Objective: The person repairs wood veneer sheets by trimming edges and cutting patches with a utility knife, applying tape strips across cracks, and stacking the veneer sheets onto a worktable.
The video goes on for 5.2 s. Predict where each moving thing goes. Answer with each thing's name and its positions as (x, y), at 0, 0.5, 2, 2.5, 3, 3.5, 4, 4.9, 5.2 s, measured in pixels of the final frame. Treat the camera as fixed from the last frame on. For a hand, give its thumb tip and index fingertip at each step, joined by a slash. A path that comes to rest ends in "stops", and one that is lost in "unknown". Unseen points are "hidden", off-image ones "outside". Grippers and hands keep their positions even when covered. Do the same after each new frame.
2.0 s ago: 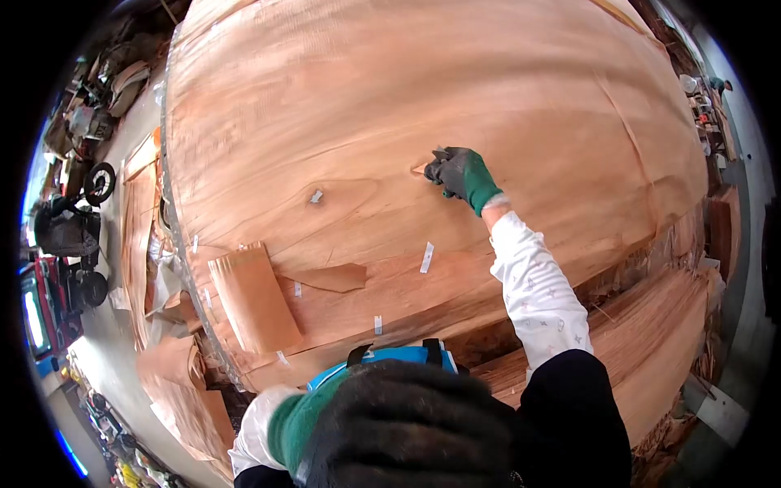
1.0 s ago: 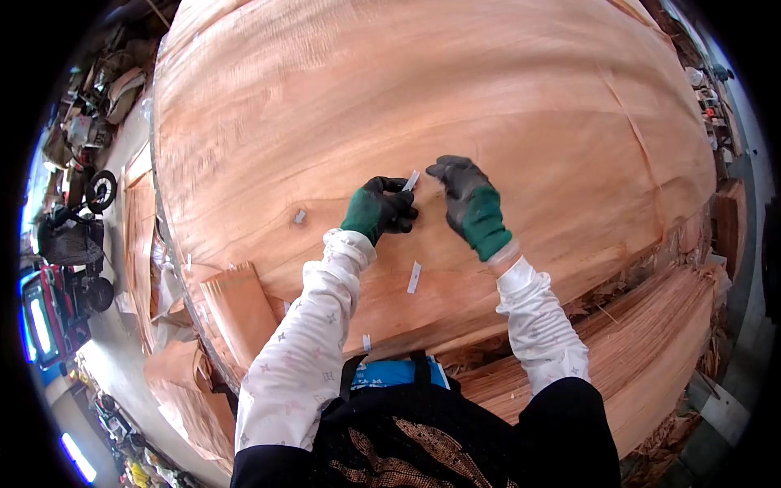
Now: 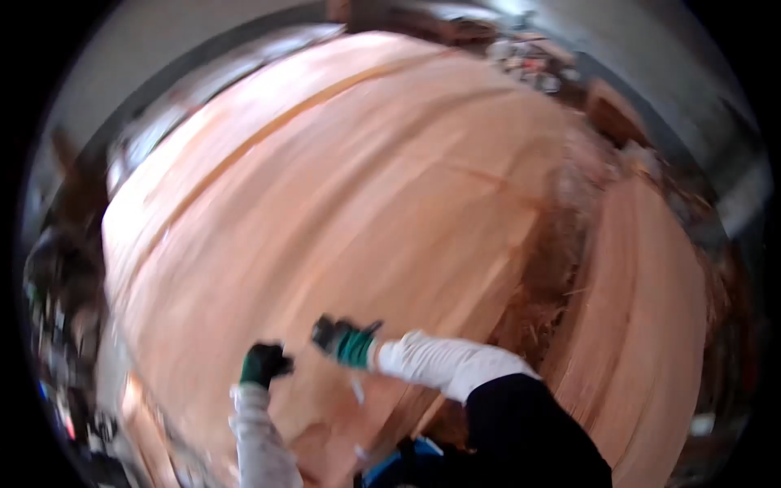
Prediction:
utility knife: (369, 328) hidden hidden hidden hidden hidden (269, 332) (274, 372) (273, 369)
left hand: (285, 350)/(285, 347) (295, 423)/(289, 400) (247, 424)/(250, 411) (274, 388)/(248, 374) (274, 388)/(248, 368) (276, 389)/(261, 369) (275, 388)/(261, 372) (252, 380)/(247, 371) (207, 397)/(195, 389)
right hand: (329, 345)/(321, 335) (322, 408)/(307, 405) (272, 348)/(271, 341) (266, 363)/(258, 358) (279, 368)/(276, 367) (264, 330)/(260, 333) (265, 364)/(264, 365) (283, 366)/(280, 364) (280, 365)/(277, 363)

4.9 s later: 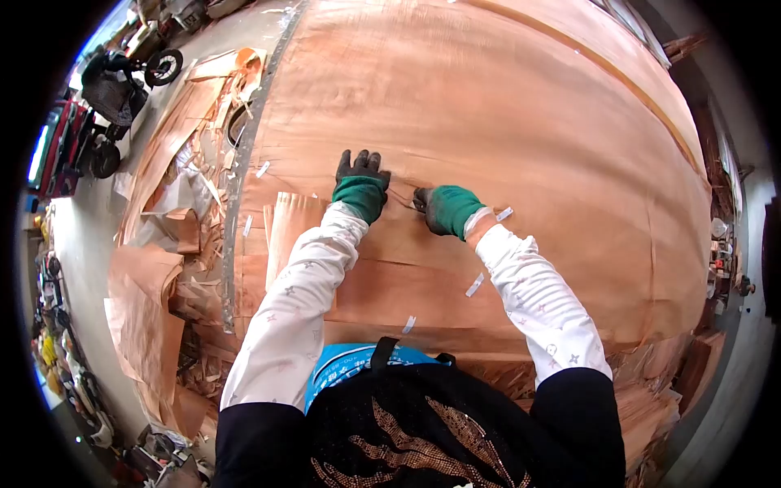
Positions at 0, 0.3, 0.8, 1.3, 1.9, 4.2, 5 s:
utility knife: (415, 205) (417, 202) (422, 205) (421, 205) hidden hidden outside
curled rectangular veneer piece: (290, 229) (290, 229) (290, 229) (290, 229) (290, 229) (275, 261) (146, 224)
tapered veneer offcut: (397, 195) (376, 190) (331, 133) (309, 156) stops
white tape strip: hidden hidden hidden hidden (403, 192) (306, 206) (306, 206)
left hand: (381, 186)/(383, 174) (316, 152)/(311, 132) (310, 146)/(304, 122) (471, 360)/(488, 348) (404, 208)/(400, 200) (242, 299)/(251, 275) (133, 252)/(135, 240)
right hand: (431, 211)/(427, 206) (431, 208)/(425, 202) (437, 212)/(429, 202) (441, 214)/(425, 195) (439, 214)/(429, 198) (322, 484)/(339, 484) outside

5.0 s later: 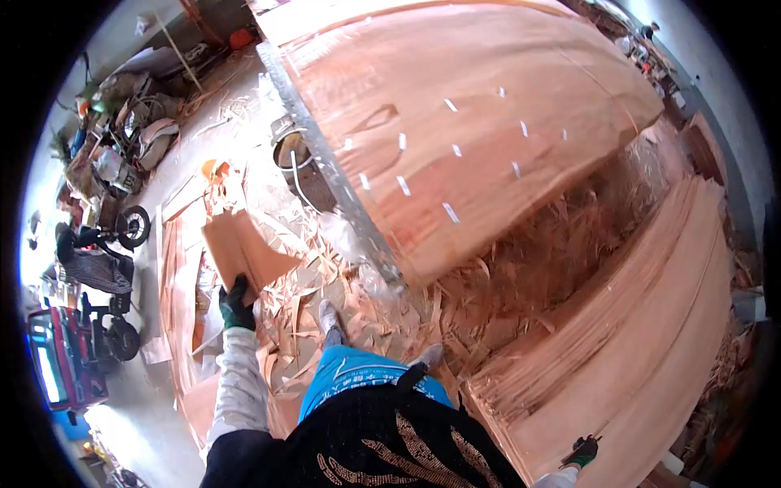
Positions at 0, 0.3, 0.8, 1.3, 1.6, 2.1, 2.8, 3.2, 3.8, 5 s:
large taped veneer sheet: (470, 79) (470, 79) (470, 79) (470, 79) (470, 79) (470, 79) (417, 8) outside outside (521, 97)
utility knife: (591, 442) (573, 386) hidden hidden hidden hidden hidden hidden hidden (392, 306)
curled rectangular veneer piece: (244, 250) (199, 255) (212, 169) (217, 84) (270, 21) (287, 22) stops
long bamboo pole: (679, 317) (679, 317) (597, 101) outside (302, 5) (239, 37) (240, 27) (281, 41) (318, 148) hidden
left hand: (240, 280)/(235, 273) (199, 271)/(199, 268) (197, 190)/(201, 187) (207, 90)/(206, 89) (255, 27)/(251, 23) (298, 29)/(299, 19) (293, 39)/(292, 40) outside (286, 31)/(288, 32) (366, 183)/(373, 169)
right hand: (592, 433)/(588, 434) (568, 373)/(566, 376) (470, 216)/(470, 215) (317, 145)/(321, 144) (257, 125)/(265, 126) (232, 140)/(240, 137) (224, 122)/(231, 125) (233, 124)/(247, 120) (247, 198)/(250, 203) (445, 263)/(432, 230)

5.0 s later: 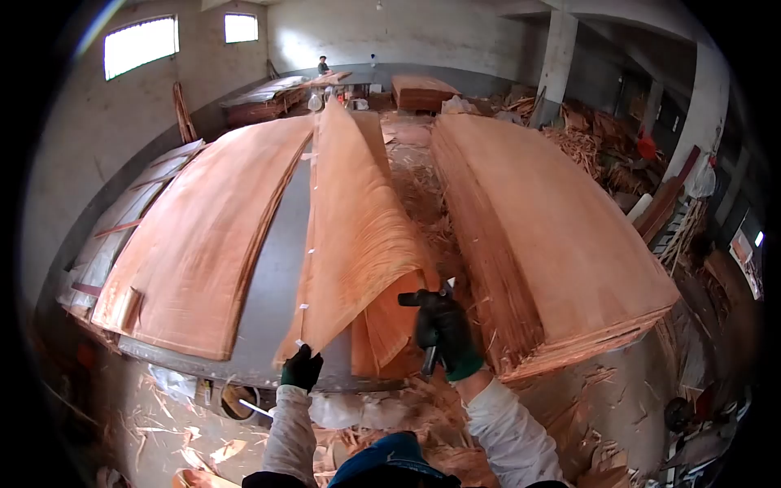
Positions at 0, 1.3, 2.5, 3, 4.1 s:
large taped veneer sheet: (354, 220) (597, 213) (600, 251) (601, 233) (593, 226)
utility knife: (436, 335) (677, 286) (668, 305) (668, 305) hidden
left hand: (319, 357)/(311, 346) (586, 277)/(580, 275) (572, 319)/(557, 334) (564, 305)/(561, 309) (540, 332)/(538, 337)
right hand: (429, 296)/(408, 298) (673, 271)/(667, 272) (663, 295)/(661, 295) (662, 294)/(661, 293) (651, 303)/(650, 299)

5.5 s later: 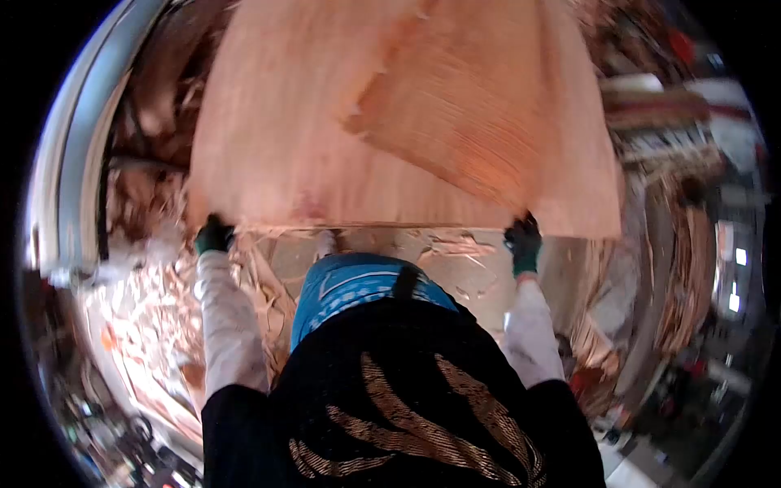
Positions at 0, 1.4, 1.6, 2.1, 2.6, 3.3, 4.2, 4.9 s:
large taped veneer sheet: (409, 79) (478, 52) (489, 56) (415, 47) stops
tapered veneer offcut: (64, 244) (64, 244) (64, 244) (64, 244) (64, 244) (64, 244) (60, 232) (52, 208)
long bamboo pole: hidden (551, 240) (578, 242) (600, 200) (619, 152) outside outside hidden
long veneer strip: (95, 160) (95, 160) (95, 160) (95, 160) (95, 160) (95, 160) (95, 160) (112, 150)
left hand: (234, 229)/(219, 220) (349, 190)/(331, 152) (342, 188)/(328, 150) (449, 101)/(439, 78) (447, 107)/(443, 97) (145, 285)/(132, 278) (80, 216)/(74, 228) (86, 227)/(78, 234)
right hand: (513, 222)/(519, 209) (526, 253)/(524, 260) (543, 265)/(539, 270) (568, 315)/(569, 313) (542, 288)/(540, 284) (287, 150)/(291, 144) (187, 62)/(195, 60) unknown

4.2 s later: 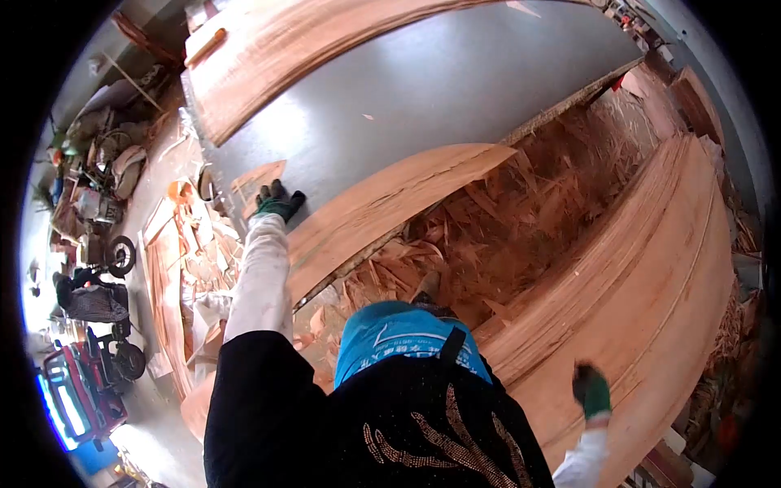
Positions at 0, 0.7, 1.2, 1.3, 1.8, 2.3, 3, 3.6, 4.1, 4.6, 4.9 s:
utility knife: hidden hidden hidden hidden hidden hidden outside outside outside outside (540, 17)
tapered veneer offcut: (256, 183) (283, 137) (376, 37) (401, 17) outside (416, 14) (385, 115) hidden hidden hidden hidden
long veneer strip: (384, 201) (411, 200) (458, 202) (467, 202) (512, 206) (491, 175) (491, 175) hidden hidden hidden hidden
large plain veneer sheet: (305, 30) (305, 30) (305, 30) (305, 30) (305, 30) (305, 30) outside outside outside outside outside
left hand: (300, 194)/(273, 180) (293, 214)/(272, 194) (384, 196)/(348, 197) (413, 186)/(378, 191) (547, 224)/(535, 250) (391, 153)/(367, 160) (390, 103)/(376, 106) outside outside (388, 3)/(390, 11) (404, 32)/(407, 44)
right hand: (574, 378)/(575, 375) (548, 38)/(516, 34) outside outside outside outside outside outside outside outside (531, 7)/(528, 6)

